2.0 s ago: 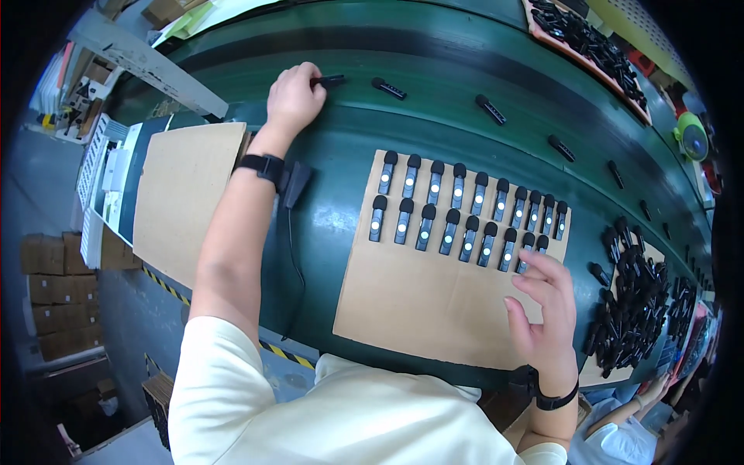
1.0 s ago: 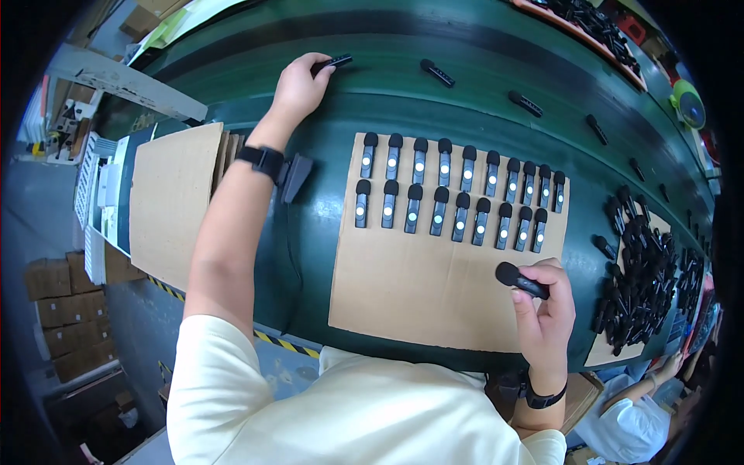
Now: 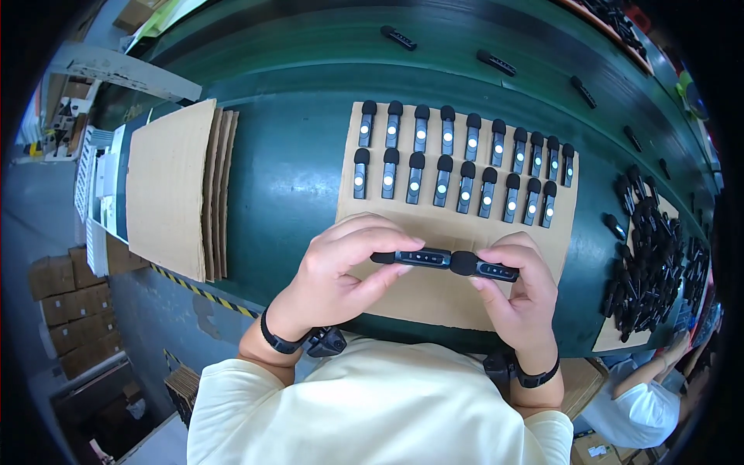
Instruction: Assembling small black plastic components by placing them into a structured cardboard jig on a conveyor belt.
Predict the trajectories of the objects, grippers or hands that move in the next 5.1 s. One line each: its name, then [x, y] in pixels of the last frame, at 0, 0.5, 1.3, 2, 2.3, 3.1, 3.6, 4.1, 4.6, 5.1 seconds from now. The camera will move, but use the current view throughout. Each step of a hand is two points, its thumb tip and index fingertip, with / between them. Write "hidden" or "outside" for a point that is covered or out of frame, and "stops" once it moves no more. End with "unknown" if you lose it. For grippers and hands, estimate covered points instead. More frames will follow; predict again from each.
small black microphone: [484, 267] [484, 273] [458, 259] [389, 231] [383, 240] [383, 225] stops
small black microphone: [412, 257] [411, 262] [422, 262] [360, 225] [361, 231] [355, 221] stops
small black microphone: [399, 37] [399, 37] [399, 37] [399, 37] [399, 37] [399, 37] [278, 43] hidden hidden hidden
small black microphone: [496, 62] [496, 62] [496, 62] [496, 62] [496, 62] [496, 62] [496, 62] [333, 44] [281, 91] hidden
small black microphone: [664, 169] [664, 169] [664, 169] [664, 169] [664, 169] [664, 169] [664, 169] [664, 169] [664, 169] [594, 110]
left hand: [401, 269]/[412, 243] [405, 278]/[411, 250] [408, 269]/[422, 249] [353, 256]/[355, 247] [353, 265]/[354, 257] [342, 215]/[335, 204] [283, 48]/[276, 39] [343, 50]/[343, 39] [304, 100]/[293, 90] [318, 71]/[306, 51]
right hand: [469, 284]/[484, 256] [470, 283]/[480, 259] [464, 279]/[463, 258] [405, 257]/[401, 246] [397, 271]/[387, 256] [405, 268]/[394, 248] [470, 271]/[469, 248] [486, 270]/[489, 246] [533, 218]/[530, 193] [602, 125]/[604, 112]

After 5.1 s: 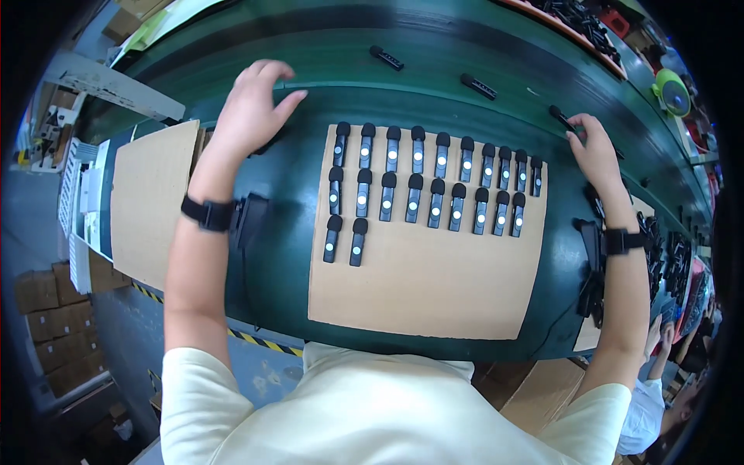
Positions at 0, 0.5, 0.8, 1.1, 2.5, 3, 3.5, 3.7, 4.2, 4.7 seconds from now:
small black microphone: [335, 189] [335, 189] [335, 189] [335, 189] [342, 199] [286, 149] stops
small black microphone: [339, 144] [339, 144] [339, 144] [339, 144] [339, 144] [378, 240] [396, 267] [402, 260] [412, 249] [416, 250]
small black microphone: [387, 57] [367, 55] [358, 44] [278, 115] [268, 138] stops
small black microphone: [564, 120] [490, 80] [455, 92] [525, 102] hidden hidden hidden hidden hidden hidden
small black microphone: [478, 86] [478, 86] [433, 71] [507, 78] hidden hidden hidden hidden hidden hidden
left hand: [296, 93]/[285, 74] [356, 60]/[365, 44] [351, 52]/[350, 44] [294, 121]/[289, 111] [330, 202]/[342, 193] [384, 266]/[383, 223] [392, 287]/[400, 247] [378, 255]/[415, 243] [380, 221]/[432, 246] [388, 218]/[438, 246]
right hand: [572, 133]/[574, 121] [493, 85]/[494, 74] [470, 96]/[467, 85] [545, 111]/[543, 98] [570, 256]/[570, 238] [486, 266]/[487, 248] [457, 261]/[456, 252] [458, 251]/[454, 243] [454, 242]/[455, 217] [445, 242]/[461, 226]

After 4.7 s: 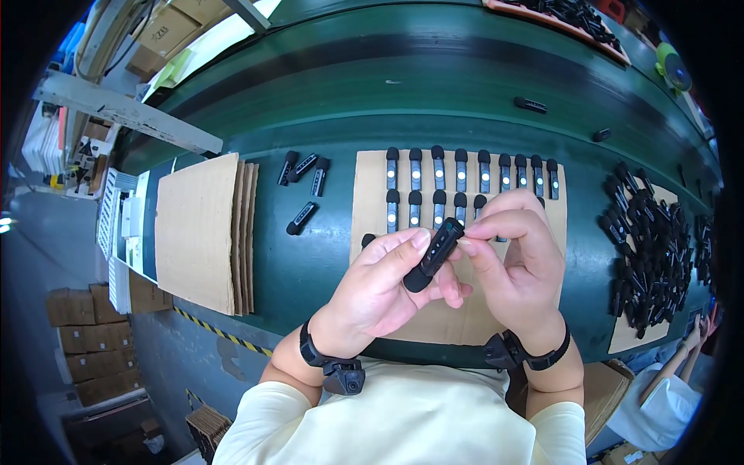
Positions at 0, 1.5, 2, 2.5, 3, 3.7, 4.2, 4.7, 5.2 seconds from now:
small black microphone: [369, 241] [369, 241] [369, 241] [369, 241] [369, 241] [367, 241] [372, 211] stops
small black microphone: [434, 255] [443, 268] [407, 261] [370, 170] stops
small black microphone: [530, 105] [530, 105] [530, 105] [530, 105] [530, 105] [530, 105] [530, 105] [530, 105] [351, 92]
left hand: [408, 228]/[455, 250] [429, 254]/[454, 262] [406, 264]/[408, 246] [373, 159]/[370, 148] [374, 157]/[370, 150] [376, 257]/[362, 250] [380, 224]/[368, 217] [363, 177]/[349, 175] [343, 95]/[340, 84]
right hand: [459, 245]/[470, 228] [487, 234]/[474, 205] [431, 285]/[429, 266] [462, 294]/[459, 281] [477, 292]/[474, 284] [485, 290]/[482, 286] [484, 296]/[486, 288] [487, 294]/[486, 289] [496, 296]/[498, 289]

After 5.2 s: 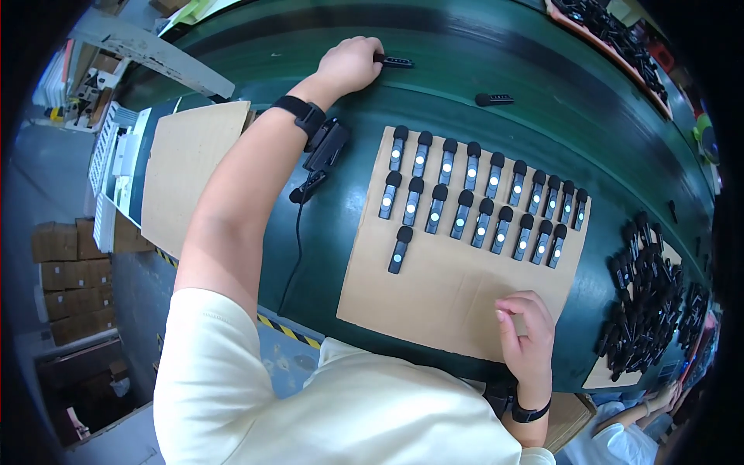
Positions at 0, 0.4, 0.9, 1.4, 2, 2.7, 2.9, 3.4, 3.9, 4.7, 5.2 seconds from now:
small black microphone: [393, 60] [451, 202] [461, 313] [462, 311] [446, 296] [377, 246] [380, 244] stops
small black microphone: [494, 99] [494, 99] [494, 99] [494, 99] [494, 99] [494, 99] [494, 99] [494, 99] [352, 69] [471, 322] [469, 328]
left hand: [381, 61]/[381, 49] [428, 210]/[433, 181] [434, 318]/[443, 296] [438, 323]/[445, 294] [425, 286]/[440, 266] [375, 233]/[377, 217] [379, 231]/[377, 218] [353, 182]/[347, 172] [342, 71]/[337, 61] [441, 330]/[453, 302] [446, 327]/[456, 306]
right hand: [499, 313]/[504, 307] [495, 302]/[506, 285] [444, 320]/[464, 298] [448, 320]/[467, 296] [446, 318]/[460, 294] [476, 309]/[480, 297] [477, 310]/[481, 300] [481, 308]/[483, 304] [489, 312]/[490, 308] [458, 331]/[475, 305] [455, 335]/[477, 309]

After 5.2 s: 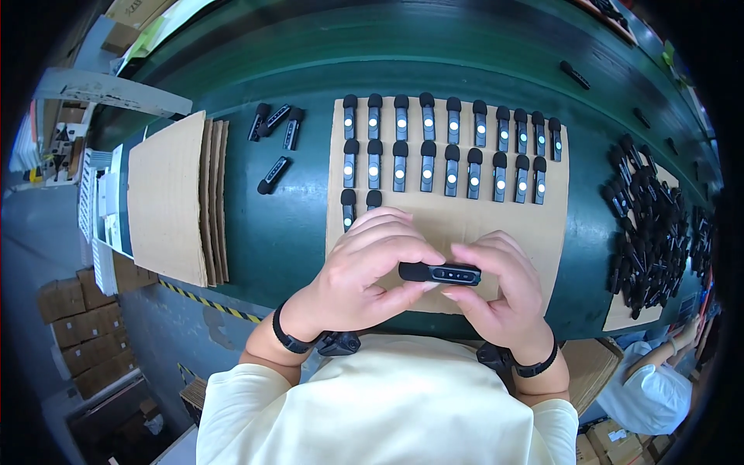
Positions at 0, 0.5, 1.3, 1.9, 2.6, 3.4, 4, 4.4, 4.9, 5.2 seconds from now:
small black microphone: [439, 273] [458, 269] [553, 193] [556, 184] stops
small black microphone: [574, 74] [574, 74] [574, 74] [574, 74] [492, 48] [456, 192] [396, 277] [399, 271] [414, 268] [411, 262]
small black microphone: [641, 117] [641, 117] [641, 117] [641, 117] [598, 87] [587, 253] [460, 296] [464, 291] [426, 275] [418, 268]
left hand: [431, 285]/[434, 258] [435, 274]/[444, 250] [436, 298]/[448, 275] [432, 285]/[445, 258] [475, 37]/[477, 33] [438, 212]/[449, 174] [402, 286]/[402, 258] [407, 282]/[410, 253] [413, 275]/[413, 256] [408, 271]/[411, 253]
right hand: [441, 291]/[456, 257] [453, 281]/[465, 253] [557, 220]/[561, 215] [592, 182]/[596, 167] [597, 91]/[599, 79] [540, 262]/[546, 229] [463, 287]/[474, 265] [471, 289]/[479, 270] [446, 270]/[442, 255] [438, 272]/[436, 254]

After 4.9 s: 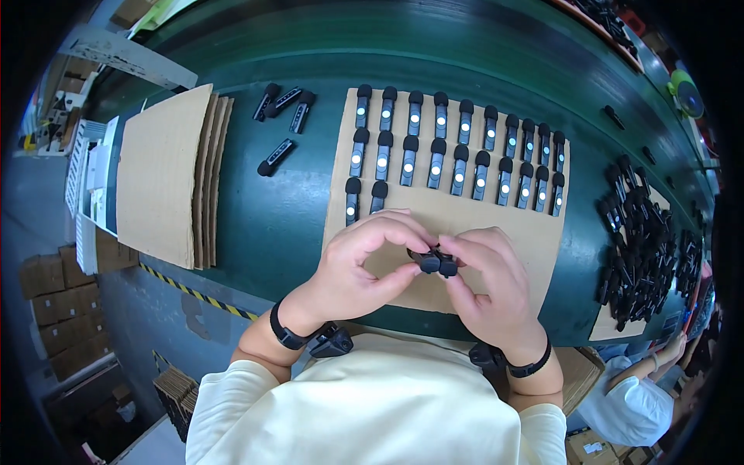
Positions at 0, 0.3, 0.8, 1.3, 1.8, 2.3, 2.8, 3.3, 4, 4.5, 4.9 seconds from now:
small black microphone: [277, 157] [277, 157] [277, 157] [277, 157] [273, 162] [440, 253] [448, 263] [451, 264] [454, 237] [454, 222] [452, 221]
small black microphone: [424, 259] [421, 254] [402, 217] [399, 202] stops
small black microphone: [445, 264] [437, 258] [429, 225] [428, 211] stops
left hand: [416, 269]/[420, 249] [410, 265]/[417, 246] [396, 259]/[402, 250] [395, 244]/[399, 231] [272, 175]/[262, 163] [413, 266]/[420, 232] [429, 275]/[434, 246] [429, 265]/[433, 245] [350, 201]/[345, 190] [303, 155]/[297, 148] [296, 138]/[285, 131]
right hand: [449, 267]/[449, 250] [440, 268]/[444, 249] [438, 258]/[435, 246] [436, 252]/[430, 234] [454, 257]/[451, 234] [441, 268]/[443, 235] [446, 272]/[454, 244] [452, 275]/[463, 255] [456, 269]/[453, 256] [459, 254]/[457, 239] [469, 267]/[470, 251]

